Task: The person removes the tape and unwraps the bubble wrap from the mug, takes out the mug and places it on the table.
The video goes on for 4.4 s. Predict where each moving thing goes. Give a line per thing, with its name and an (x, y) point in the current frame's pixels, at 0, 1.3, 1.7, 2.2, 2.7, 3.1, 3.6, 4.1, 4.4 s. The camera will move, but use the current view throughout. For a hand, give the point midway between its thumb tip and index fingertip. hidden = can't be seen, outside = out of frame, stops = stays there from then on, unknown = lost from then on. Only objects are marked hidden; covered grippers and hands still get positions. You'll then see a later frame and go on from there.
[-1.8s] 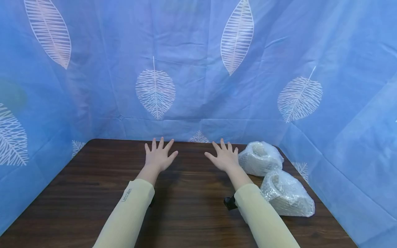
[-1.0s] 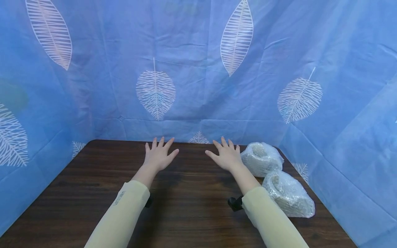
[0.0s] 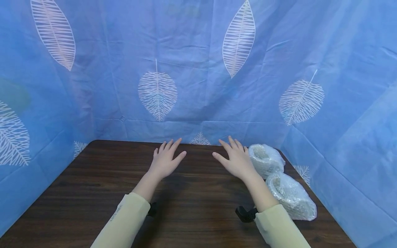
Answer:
left hand: (188, 145) (217, 162) unknown
right hand: (221, 147) (257, 154) (268, 155) (286, 163) (299, 166) (303, 170) (302, 175) (302, 179) (298, 181)

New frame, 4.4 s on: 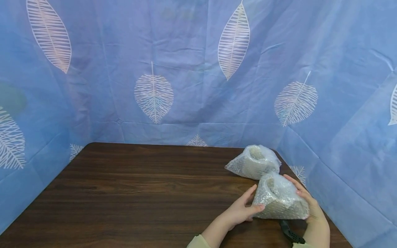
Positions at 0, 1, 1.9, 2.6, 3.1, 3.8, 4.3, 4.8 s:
clear bubble wrap sheet: (280, 198) (274, 195) (273, 190) (265, 180) (260, 176) (245, 171) (231, 169) (219, 170)
cream ceramic mug: (275, 194) (269, 191) (267, 187) (260, 177) (255, 172) (242, 168) (229, 167) (217, 167)
left hand: (265, 195) (263, 192) (261, 186) (255, 175) (248, 169) (236, 164) (223, 164) (212, 165)
right hand: (294, 181) (286, 179) (284, 175) (279, 164) (274, 160) (261, 157) (248, 156) (235, 157)

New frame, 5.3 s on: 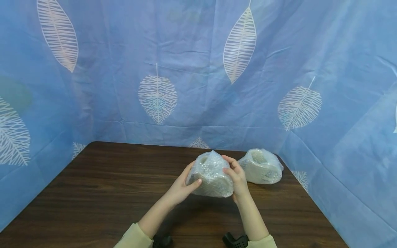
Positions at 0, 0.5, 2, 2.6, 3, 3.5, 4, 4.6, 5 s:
clear bubble wrap sheet: (211, 175) (200, 178) (194, 181) (193, 181) (190, 182) stops
cream ceramic mug: (208, 172) (198, 176) (194, 179) stops
left hand: (204, 170) (195, 173) (188, 175) (187, 174) (187, 172) (188, 172) stops
right hand: (226, 163) (215, 166) (209, 169) (205, 169) (196, 169) (191, 171) (191, 174) (194, 174) (194, 177)

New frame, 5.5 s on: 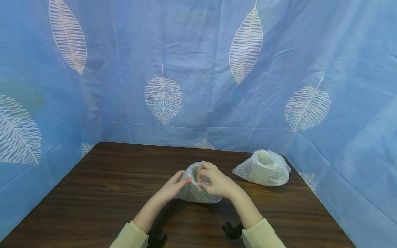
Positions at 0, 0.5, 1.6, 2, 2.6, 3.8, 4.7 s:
right hand: (202, 185) (204, 185) (214, 166) (219, 168) (222, 176) (217, 181) (217, 181)

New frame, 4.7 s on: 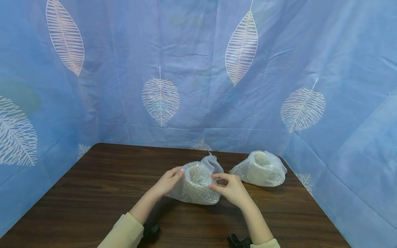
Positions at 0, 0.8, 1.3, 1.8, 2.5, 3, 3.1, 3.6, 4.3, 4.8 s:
clear bubble wrap sheet: (197, 182) (195, 176) (193, 176) (192, 176) (192, 175) (195, 175) stops
left hand: (188, 169) (180, 162) (178, 163) (171, 164) (180, 160) (191, 168) (191, 170) (191, 173) (188, 177) (187, 175)
right hand: (213, 182) (214, 183) (213, 183) (212, 182) (210, 182) (218, 176) (220, 174) (227, 173) (232, 175) (240, 174)

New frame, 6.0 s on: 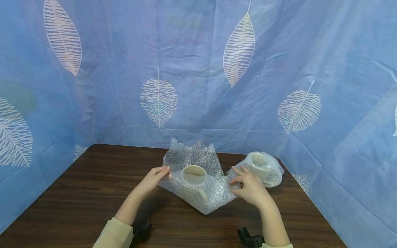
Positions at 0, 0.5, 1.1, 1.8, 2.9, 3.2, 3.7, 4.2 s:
clear bubble wrap sheet: (196, 180) (196, 181) (196, 182) (195, 184) (195, 188) (196, 189) (197, 190) (198, 194)
left hand: (175, 172) (170, 179) (172, 183) (174, 185) (175, 187) (177, 187) (179, 189) (176, 193)
right hand: (234, 188) (233, 196) (240, 202) (228, 202) (221, 205) stops

